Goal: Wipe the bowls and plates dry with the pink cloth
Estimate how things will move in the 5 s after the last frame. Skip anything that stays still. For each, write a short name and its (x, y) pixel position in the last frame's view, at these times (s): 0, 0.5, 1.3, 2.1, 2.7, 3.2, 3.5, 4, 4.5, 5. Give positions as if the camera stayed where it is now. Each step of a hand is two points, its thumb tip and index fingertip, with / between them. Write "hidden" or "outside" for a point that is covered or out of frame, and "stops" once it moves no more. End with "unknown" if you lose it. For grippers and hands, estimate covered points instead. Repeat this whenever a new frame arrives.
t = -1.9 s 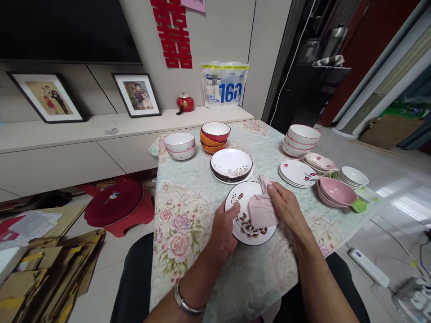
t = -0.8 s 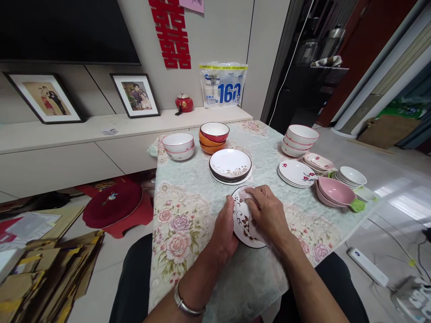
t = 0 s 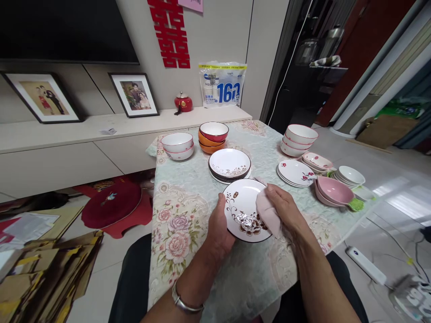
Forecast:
white plate with dark brown flowers: (247, 210) (259, 211) (273, 211) (258, 203) (257, 209) (251, 208) (252, 209) (257, 210) (251, 207) (246, 206)
pink cloth: (268, 214) (279, 213) (291, 189) (239, 200) (252, 192) (265, 212) (258, 225) (270, 212) (243, 209) (269, 220)
left hand: (224, 192)/(241, 190) (235, 202)/(235, 188) (262, 229)/(276, 213) (262, 217)/(260, 211) (267, 224)/(263, 201) (250, 225)/(251, 196) (252, 231)/(255, 202) (256, 234)/(259, 200) (250, 229)/(255, 204) (244, 202)/(244, 192)
right hand: (266, 188)/(258, 186) (272, 190)/(269, 184) (287, 183)/(275, 175) (250, 208)/(238, 197) (257, 197)/(248, 186) (260, 203)/(253, 202) (250, 214)/(243, 212) (271, 187)/(267, 183) (245, 212)/(233, 207) (262, 203)/(255, 202)

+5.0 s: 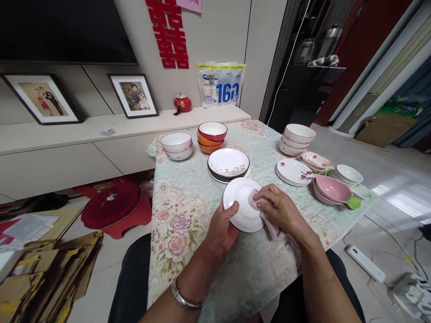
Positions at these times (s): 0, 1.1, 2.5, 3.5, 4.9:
white plate with dark brown flowers: (244, 205) (259, 204) (260, 154) (262, 154) (264, 153)
pink cloth: (268, 219) (292, 219) (259, 209) stops
left hand: (242, 201)/(242, 192) (259, 221)/(274, 214) (250, 225)/(259, 207) (250, 225)/(258, 208) (248, 229)/(257, 208)
right hand: (261, 202)/(254, 201) (278, 200)/(275, 202) (266, 154)/(265, 156) (261, 159)/(266, 159) (257, 163)/(263, 162)

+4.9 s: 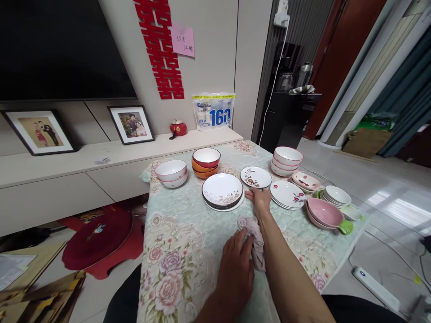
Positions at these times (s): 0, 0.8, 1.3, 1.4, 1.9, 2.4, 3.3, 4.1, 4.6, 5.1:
pink cloth: (255, 239) (255, 239) (255, 239) (255, 239) (255, 239) (255, 239) (259, 247) (255, 236) (242, 242) (242, 243)
white plate with light brown flowers: (223, 188) (223, 188) (222, 188) (223, 188) (226, 188) (228, 190) (228, 223) (241, 246) stops
left hand: (245, 264)/(253, 238) (247, 266)/(253, 238) (248, 266)/(253, 239) (248, 266)/(253, 239) (246, 268)/(253, 240) (235, 245)/(238, 227) (211, 230)/(210, 218) (222, 228)/(226, 232) (217, 228)/(223, 229) (217, 227)/(222, 228)
right hand: (251, 187)/(256, 185) (243, 182)/(247, 191) (236, 188)/(245, 195) (237, 188)/(244, 194) (239, 191)/(239, 187) (243, 193)/(241, 189) (258, 225)/(254, 217) (253, 247)/(252, 241) (235, 231)/(233, 216) (236, 235)/(230, 229)

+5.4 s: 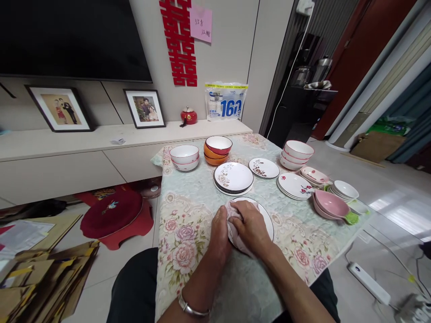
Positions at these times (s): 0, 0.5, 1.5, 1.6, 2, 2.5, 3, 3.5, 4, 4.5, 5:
pink cloth: (236, 224) (238, 226) (245, 249) (245, 247) (243, 204) (264, 224) (246, 218) (268, 229) (252, 219) (270, 230) (259, 217)
white plate with light brown flowers: (251, 227) (249, 226) (249, 226) (249, 226) (250, 227) (251, 228) (256, 240) (252, 229) (261, 240) (250, 225) (258, 236)
left hand: (228, 203)/(233, 208) (224, 203)/(234, 203) (221, 203)/(235, 203) (225, 203)/(236, 205) (234, 207)/(234, 204) (236, 212)/(233, 209) (247, 222)/(244, 210) (244, 217)/(238, 210) (252, 222)/(252, 217) (243, 214)/(241, 209) (254, 223)/(253, 214)
right hand: (235, 218)/(230, 207) (236, 206)/(234, 199) (237, 235)/(228, 229) (239, 232)/(229, 224) (246, 206)/(242, 195) (264, 210)/(261, 200) (247, 210)/(236, 201) (269, 212)/(264, 202) (255, 209)/(243, 201) (271, 212)/(266, 204) (261, 207)/(252, 197)

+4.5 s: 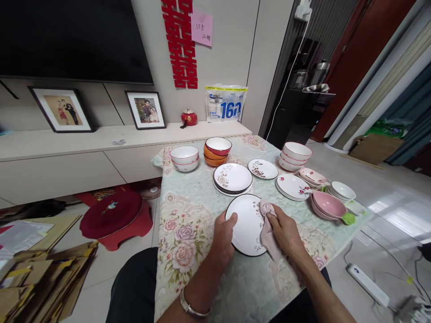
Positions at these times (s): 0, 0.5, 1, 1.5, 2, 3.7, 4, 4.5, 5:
pink cloth: (268, 230) (257, 217) (267, 230) (248, 227) (243, 223) (245, 231) (238, 230) (260, 245) (240, 232)
white plate with light brown flowers: (249, 224) (256, 235) (247, 224) (248, 225) (249, 226) (253, 231) (253, 233) (252, 235) (255, 236)
left hand: (242, 213)/(239, 208) (252, 222)/(251, 213) (242, 214)/(240, 209) (243, 210)/(238, 203) (228, 205)/(241, 205) (234, 213)/(233, 213) (234, 205)/(238, 206) (237, 217)/(236, 212) (240, 208)/(241, 207)
right hand: (269, 212)/(265, 204) (259, 207)/(250, 196) (268, 213)/(264, 208) (247, 209)/(243, 202) (240, 215)/(233, 211) (245, 213)/(243, 209) (236, 215)/(230, 203) (264, 230)/(261, 224) (242, 216)/(235, 205)

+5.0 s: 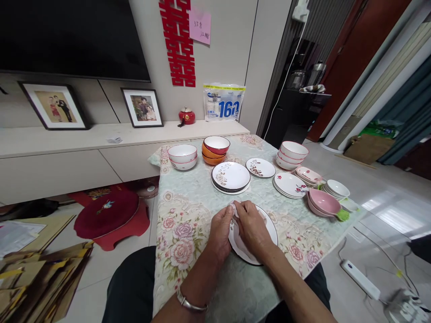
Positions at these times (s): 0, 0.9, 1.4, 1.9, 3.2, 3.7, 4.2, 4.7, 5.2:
pink cloth: (238, 230) (236, 228) (264, 233) (261, 222) (256, 215) (259, 224) (251, 226) (250, 228) (239, 228)
white plate with light brown flowers: (253, 233) (252, 235) (246, 228) (251, 230) (253, 231) (248, 224) stops
left hand: (238, 206)/(239, 205) (238, 227)/(240, 206) (234, 222)/(231, 201) (241, 219)/(237, 204) (247, 215)/(245, 209) (240, 210)/(236, 206) (237, 206)/(235, 204) (235, 205)/(235, 204) (229, 202)/(237, 203)
right hand: (239, 214)/(232, 203) (238, 214)/(230, 205) (265, 216)/(261, 207) (258, 204)/(253, 196) (255, 203)/(246, 196) (264, 209)/(259, 201) (252, 209)/(249, 204) (251, 228)/(242, 219) (236, 212)/(233, 204)

